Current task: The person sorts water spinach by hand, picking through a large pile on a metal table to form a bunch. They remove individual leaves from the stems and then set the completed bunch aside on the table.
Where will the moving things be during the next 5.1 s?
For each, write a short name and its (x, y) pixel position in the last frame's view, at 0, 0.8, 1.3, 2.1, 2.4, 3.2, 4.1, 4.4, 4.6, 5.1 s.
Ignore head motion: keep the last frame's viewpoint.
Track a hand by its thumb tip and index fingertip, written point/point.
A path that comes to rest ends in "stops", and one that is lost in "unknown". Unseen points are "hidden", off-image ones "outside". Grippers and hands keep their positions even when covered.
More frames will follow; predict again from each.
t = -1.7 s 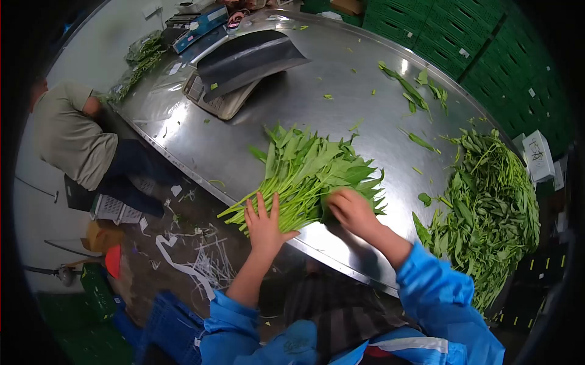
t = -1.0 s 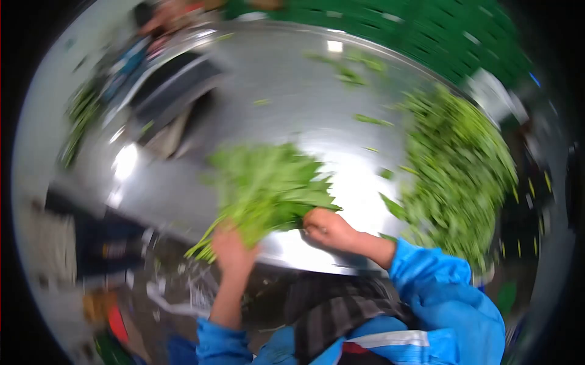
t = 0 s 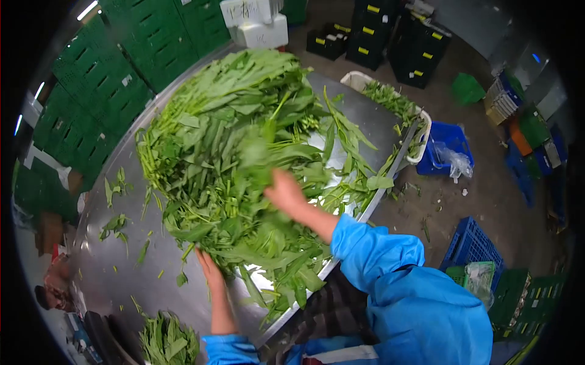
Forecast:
heap of water spinach scraps: (270, 228) (253, 254) (264, 247) (371, 94) (382, 100) (382, 100) (373, 101) (371, 91) (369, 97) (385, 102)
handful of loose leaves: hidden hidden hidden hidden (380, 117) (374, 122) (374, 122) (374, 122) (374, 122) (372, 141)
left hand: (206, 253)/(197, 247) (207, 280)/(195, 282) (212, 256)/(205, 261) (350, 80)/(338, 72) (299, 129)/(288, 122) (313, 146)/(298, 142) (314, 161)/(305, 159) (310, 165)/(305, 164) (316, 162)/(311, 163) (393, 121)/(386, 98)
right hand: (269, 188)/(274, 175) (294, 221)/(297, 216) (285, 307)/(277, 301) (383, 95)/(381, 94) (389, 113)/(385, 105) (438, 153)/(439, 153) (390, 109)/(390, 109) (368, 93)/(373, 93) (369, 104)/(371, 103) (378, 100)/(364, 103)

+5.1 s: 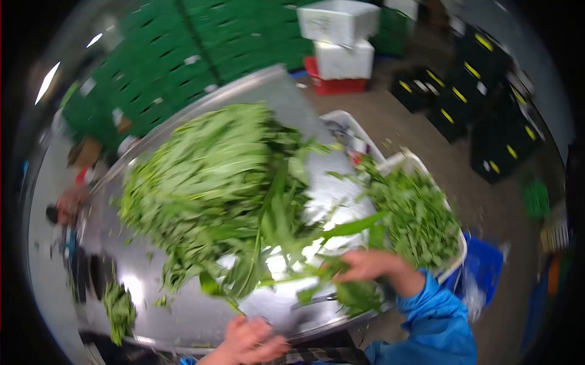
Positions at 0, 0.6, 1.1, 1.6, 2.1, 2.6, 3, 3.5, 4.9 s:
handful of loose leaves: (343, 283) (232, 328) (215, 329) (264, 324) (264, 324) (264, 324) (264, 324) (264, 324) hidden
long-stemmed water spinach bunch: hidden hidden hidden (150, 175) (149, 189) (76, 226) (148, 304) (164, 325) (147, 303)
left hand: (283, 343)/(276, 330) (191, 329)/(200, 325) (142, 328)/(144, 324) (179, 282)/(166, 270) (164, 297)/(161, 289) (157, 313)/(134, 278) (144, 309)/(154, 284) (160, 317)/(179, 313) (129, 306)/(118, 265)
right hand: (333, 282)/(321, 269) (197, 329)/(185, 317) (138, 319)/(140, 319) (149, 197)/(146, 172) (155, 204)/(149, 184) (45, 212)/(57, 188) (136, 284)/(139, 246) (315, 306)/(322, 298) (147, 319)/(145, 300)

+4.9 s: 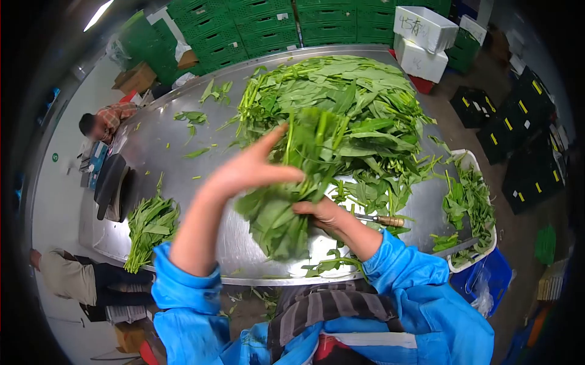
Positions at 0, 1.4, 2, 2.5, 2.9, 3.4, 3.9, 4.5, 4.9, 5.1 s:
long-stemmed water spinach bunch: (294, 187) (278, 265) (272, 260) (262, 254) (213, 242) (212, 251) (237, 243) (249, 298) (269, 300) (262, 297)
left hand: (294, 175)/(282, 127) (272, 313)/(274, 293) (253, 302)/(252, 269) (230, 283)/(242, 241) (182, 263)/(197, 247) (194, 269)/(210, 261) (197, 236)/(212, 206) (242, 321)/(254, 321) (274, 337)/(269, 322) (269, 335)/(263, 320)
right hand: (292, 206)/(280, 188) (331, 222)/(334, 215) (299, 250)/(299, 236) (288, 230)/(284, 217) (341, 188)/(340, 176) (296, 171)/(291, 173) (240, 217)/(220, 228) (304, 247)/(303, 240) (265, 254)/(264, 251) (311, 171)/(311, 176)

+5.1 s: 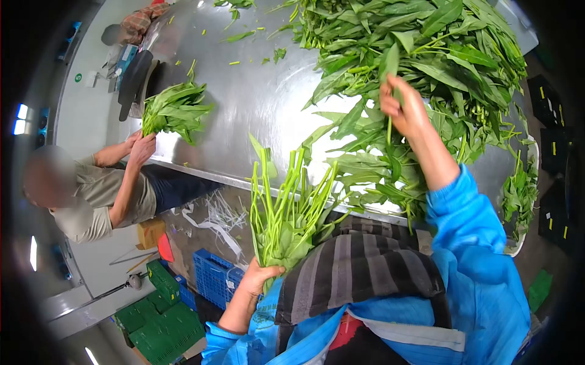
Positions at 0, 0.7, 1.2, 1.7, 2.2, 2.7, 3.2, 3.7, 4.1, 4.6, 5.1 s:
long-stemmed water spinach bunch: (288, 219) (271, 230) (260, 219) (249, 219) (297, 218) (296, 221) (303, 258) (235, 234) (260, 136) (222, 150) (225, 156)
left hand: (284, 269)/(282, 248) (255, 263)/(267, 250) (267, 274)/(272, 255) (259, 264)/(261, 240) (271, 277)/(279, 237) (274, 271)/(284, 218) (274, 302)/(289, 280) (203, 248)/(229, 215) (174, 160)/(171, 126) (236, 201)/(245, 193) (227, 201)/(238, 197)
right hand: (391, 76)/(389, 83) (354, 119)/(351, 113) (355, 105)/(351, 102) (406, 143)/(416, 126) (379, 184)/(365, 177) (354, 198)/(345, 173) (417, 84)/(424, 57) (308, 246)/(282, 212) (306, 143)/(310, 136) (236, 187)/(236, 197) (233, 198)/(244, 209)

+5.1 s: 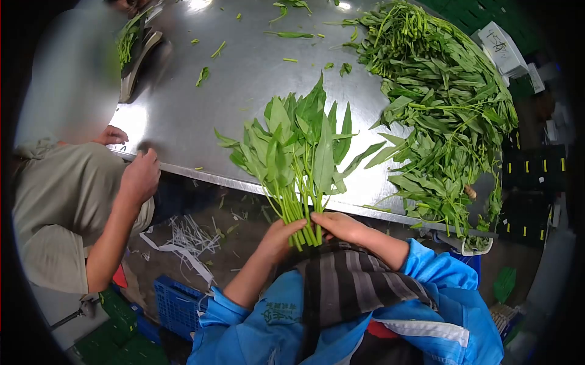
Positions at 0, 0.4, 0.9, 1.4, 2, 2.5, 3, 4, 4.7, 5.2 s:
long-stemmed water spinach bunch: (294, 164) (293, 163) (298, 161) (290, 161) (290, 159) (289, 162) (292, 163) (304, 155) (311, 165) (273, 150)
left hand: (302, 221)/(307, 215) (309, 230)/(317, 224) (312, 224)/(319, 226) (312, 233)/(315, 226) (305, 238)/(311, 229) (292, 228)/(294, 214) (300, 233)/(301, 222) (278, 221)/(269, 201) (293, 223)/(300, 216) (284, 219)/(287, 218)
right hand: (312, 216)/(311, 230) (316, 217)/(321, 223) (318, 256)/(314, 250) (310, 212)/(300, 193) (312, 200)/(310, 193) (301, 199)/(292, 194) (303, 225)/(300, 221) (274, 199)/(266, 204) (322, 216)/(314, 218) (332, 209)/(324, 208)

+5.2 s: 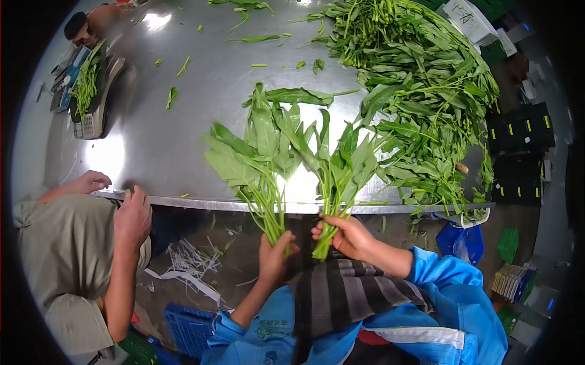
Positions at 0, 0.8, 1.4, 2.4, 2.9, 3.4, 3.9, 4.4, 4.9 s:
long-stemmed water spinach bunch: (258, 164) (252, 165) (257, 166) (256, 171) (259, 169) (258, 169) (282, 141) (272, 174) (275, 177)
small water spinach bunch: (340, 178) (353, 151) (353, 151) (353, 151) (353, 151) (353, 151) (351, 147) (324, 160) (335, 166)
left hand: (283, 233)/(285, 231) (263, 230)/(275, 221) (273, 227)/(277, 229) (283, 235)/(278, 233) (274, 236)/(277, 235) (271, 235)/(265, 228) (329, 200)/(326, 198) (308, 231)/(309, 224) (315, 232)/(314, 220)
right hand: (330, 215)/(322, 215) (287, 153)/(287, 146) (284, 193)/(286, 180) (271, 229)/(265, 224) (283, 226)/(282, 221) (417, 59)/(429, 49) (339, 191)/(334, 193) (328, 213)/(322, 214) (323, 217)/(314, 210)

